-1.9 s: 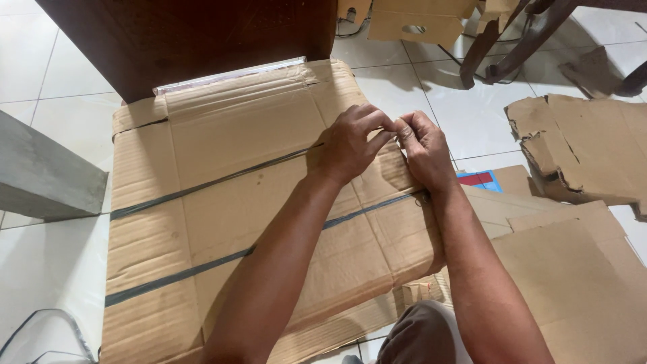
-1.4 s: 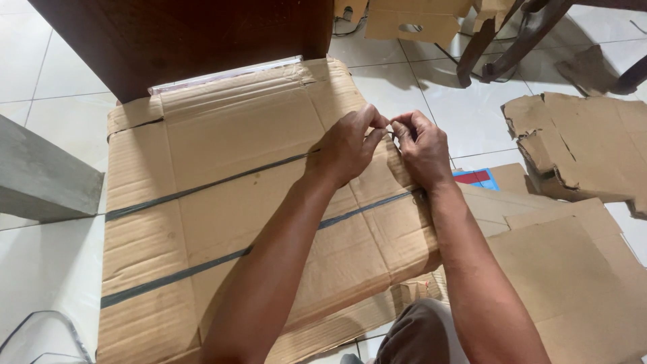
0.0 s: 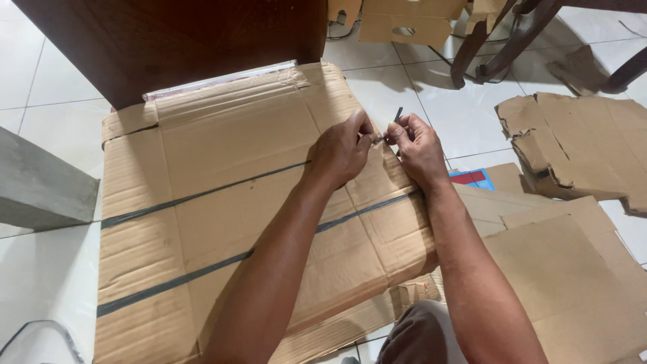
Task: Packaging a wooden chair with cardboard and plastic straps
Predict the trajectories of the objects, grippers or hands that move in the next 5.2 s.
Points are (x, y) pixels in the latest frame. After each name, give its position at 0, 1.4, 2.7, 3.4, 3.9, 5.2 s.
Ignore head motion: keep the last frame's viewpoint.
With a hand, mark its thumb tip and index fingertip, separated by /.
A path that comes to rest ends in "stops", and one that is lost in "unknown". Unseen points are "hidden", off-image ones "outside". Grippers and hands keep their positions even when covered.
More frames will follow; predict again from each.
right hand: (390, 126)/(389, 133) (387, 121)/(387, 124) (393, 121)/(392, 127) (381, 141)/(387, 137) (387, 139)/(391, 139) (388, 137)/(391, 135)

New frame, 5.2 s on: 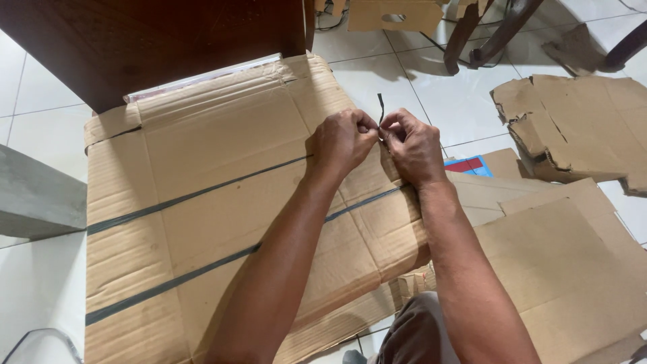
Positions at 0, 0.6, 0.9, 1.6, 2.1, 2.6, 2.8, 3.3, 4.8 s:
dark plastic strap: (252, 175) (251, 175) (251, 175) (250, 174) (249, 174) (251, 172) (252, 172) (253, 172) (236, 195)
left hand: (369, 135)/(372, 132) (367, 136)/(372, 134) (366, 135)/(372, 132) (366, 133)/(367, 139) (368, 131)/(367, 134) (365, 132)/(367, 134) (365, 134)/(365, 134) (374, 137)/(368, 136) (297, 297)/(280, 257)
right hand: (381, 131)/(383, 128) (383, 133)/(375, 129) (384, 138)/(378, 133) (382, 136)/(376, 136) (378, 135)/(377, 134) (382, 134)/(388, 146) (387, 134)/(392, 146) (390, 126)/(390, 136) (384, 155)/(387, 158)

